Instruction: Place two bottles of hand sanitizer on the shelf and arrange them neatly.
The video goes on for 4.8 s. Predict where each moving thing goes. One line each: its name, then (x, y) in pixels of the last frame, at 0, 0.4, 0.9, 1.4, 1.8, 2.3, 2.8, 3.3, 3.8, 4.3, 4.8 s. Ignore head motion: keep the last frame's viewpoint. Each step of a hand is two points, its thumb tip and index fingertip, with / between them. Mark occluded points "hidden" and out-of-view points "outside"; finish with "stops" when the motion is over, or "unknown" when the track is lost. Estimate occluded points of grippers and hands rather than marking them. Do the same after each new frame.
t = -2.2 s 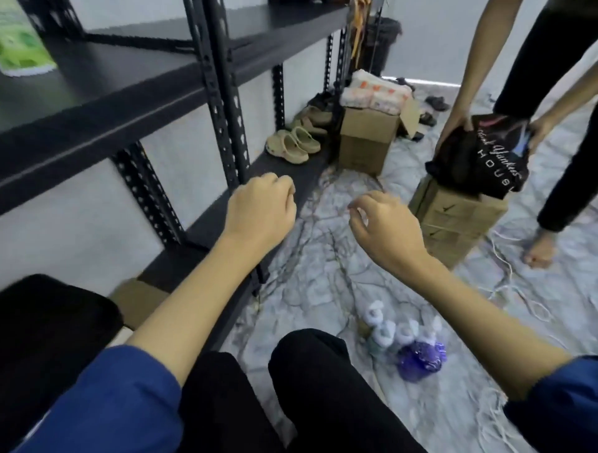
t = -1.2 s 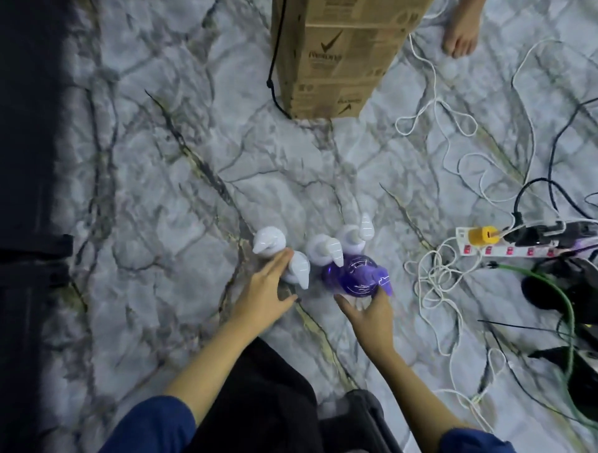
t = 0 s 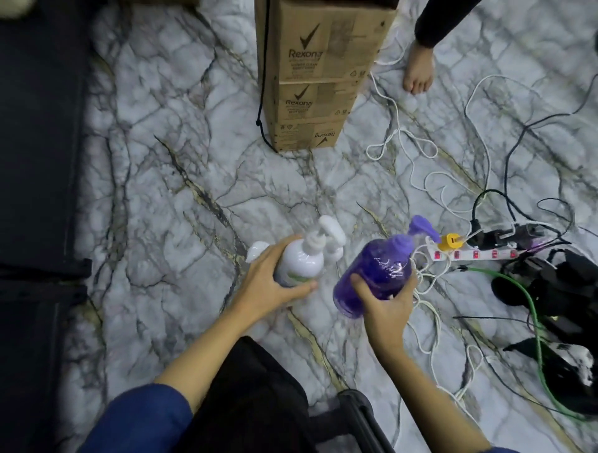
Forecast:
purple pump bottle: (376, 273) (367, 181) hidden hidden hidden hidden hidden hidden hidden hidden hidden
white pump bottle with blue label: (301, 261) (213, 136) hidden hidden hidden hidden hidden hidden hidden hidden hidden
left hand: (317, 285)/(305, 240) (275, 173)/(168, 13) unknown
right hand: (353, 281)/(396, 250) (337, 170)/(439, 77) unknown

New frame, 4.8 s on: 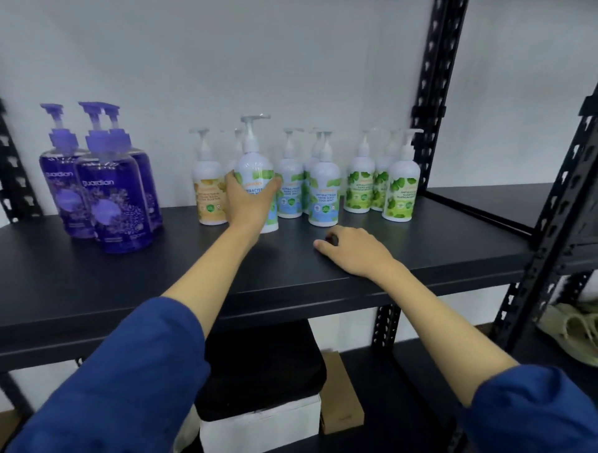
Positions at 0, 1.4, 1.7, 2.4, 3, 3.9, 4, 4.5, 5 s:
white pump bottle with blue label: (255, 187) (296, 192) (298, 192) (297, 192) (290, 191) stops
left hand: (281, 178)/(247, 170) (302, 210)/(284, 166) (305, 207)/(285, 164) (305, 207)/(286, 164) (283, 206)/(284, 199) outside outside outside outside
right hand: (314, 239)/(328, 241) (315, 238)/(327, 237) (315, 237)/(328, 237) (315, 237)/(328, 236) (334, 235)/(341, 235) outside outside outside outside

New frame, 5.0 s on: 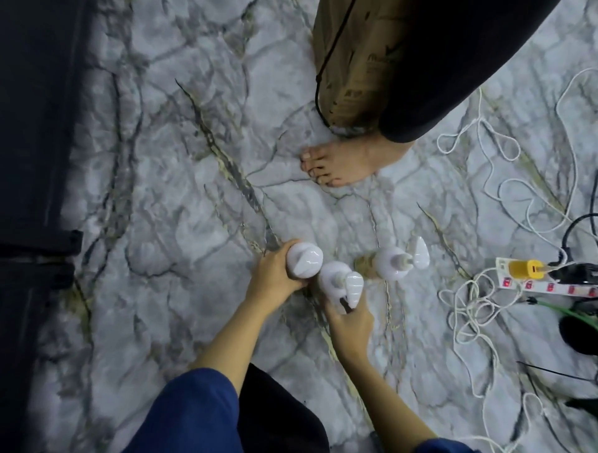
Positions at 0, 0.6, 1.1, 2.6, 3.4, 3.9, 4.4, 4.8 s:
white pump bottle with yellow label: (302, 262) (301, 251) (225, 110) hidden hidden hidden hidden hidden
white pump bottle with green label: (335, 281) (349, 261) (397, 172) hidden hidden hidden hidden hidden
left hand: (307, 281)/(299, 239) (318, 279)/(298, 236) (312, 142)/(175, 17) unknown
right hand: (324, 292)/(337, 282) (326, 279)/(349, 255) (367, 168)/(490, 69) unknown

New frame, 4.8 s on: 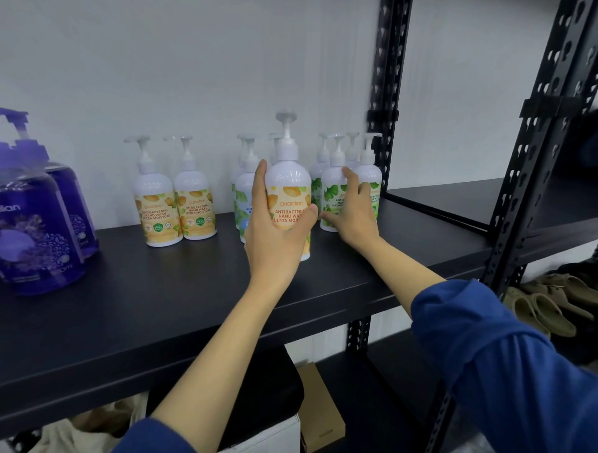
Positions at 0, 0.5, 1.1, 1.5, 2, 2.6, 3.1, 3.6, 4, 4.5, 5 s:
white pump bottle with yellow label: (289, 204) (288, 203) (289, 204) (259, 203) (154, 212) (191, 216) stops
left hand: (318, 205)/(266, 158) (312, 206)/(265, 159) (313, 207)/(267, 160) (285, 204)/(233, 163) (181, 206)/(131, 191) (214, 225)/(178, 188) (211, 236)/(179, 185) (212, 231)/(179, 182) (212, 229)/(178, 179) (211, 229)/(177, 179) (187, 236)/(185, 233)
right hand: (321, 213)/(345, 167) (321, 212)/(344, 168) (326, 209)/(349, 174) (315, 196)/(319, 199) (212, 260)/(216, 254) (212, 263)/(216, 254) (213, 264)/(219, 253) (213, 263)/(219, 253) (213, 264)/(219, 253) (213, 264)/(219, 251) (239, 265)/(246, 261)

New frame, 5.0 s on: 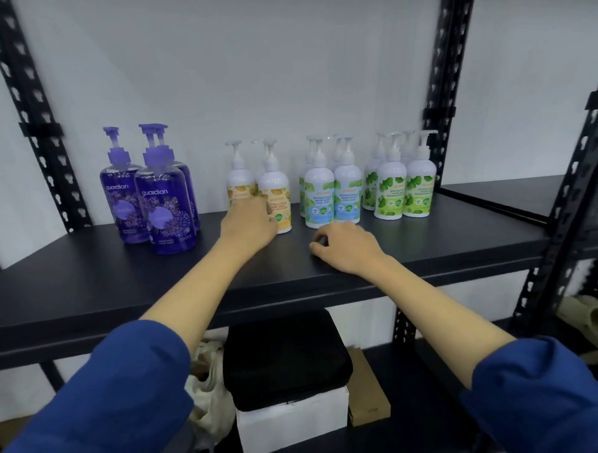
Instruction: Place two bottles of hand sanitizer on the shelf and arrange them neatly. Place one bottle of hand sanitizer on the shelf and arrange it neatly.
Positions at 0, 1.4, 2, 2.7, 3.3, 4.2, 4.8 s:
white pump bottle with yellow label: hidden outside outside outside outside (508, 247) (270, 214)
left hand: (270, 216)/(268, 214) outside outside outside outside (419, 251)/(404, 249) (216, 256)/(204, 250)
right hand: (310, 240)/(313, 239) outside outside outside outside (477, 248)/(516, 221) (250, 220)/(271, 201)

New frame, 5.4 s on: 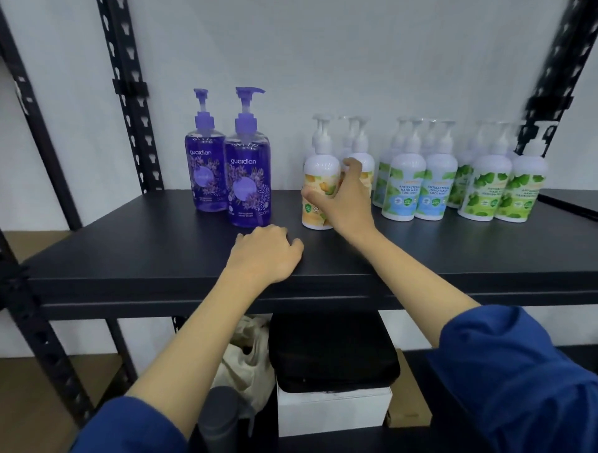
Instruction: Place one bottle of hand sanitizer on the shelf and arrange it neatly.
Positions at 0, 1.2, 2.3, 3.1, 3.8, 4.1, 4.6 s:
left hand: (297, 236)/(285, 233) (299, 237)/(284, 232) (299, 237)/(284, 233) (300, 235)/(285, 230) (300, 237)/(283, 232) (257, 231)/(244, 229) outside
right hand: (303, 191)/(337, 164) (313, 186)/(337, 150) (306, 183)/(333, 156) (307, 182)/(334, 157) (332, 211)/(332, 206) (301, 220)/(300, 229) (67, 411)/(64, 415)

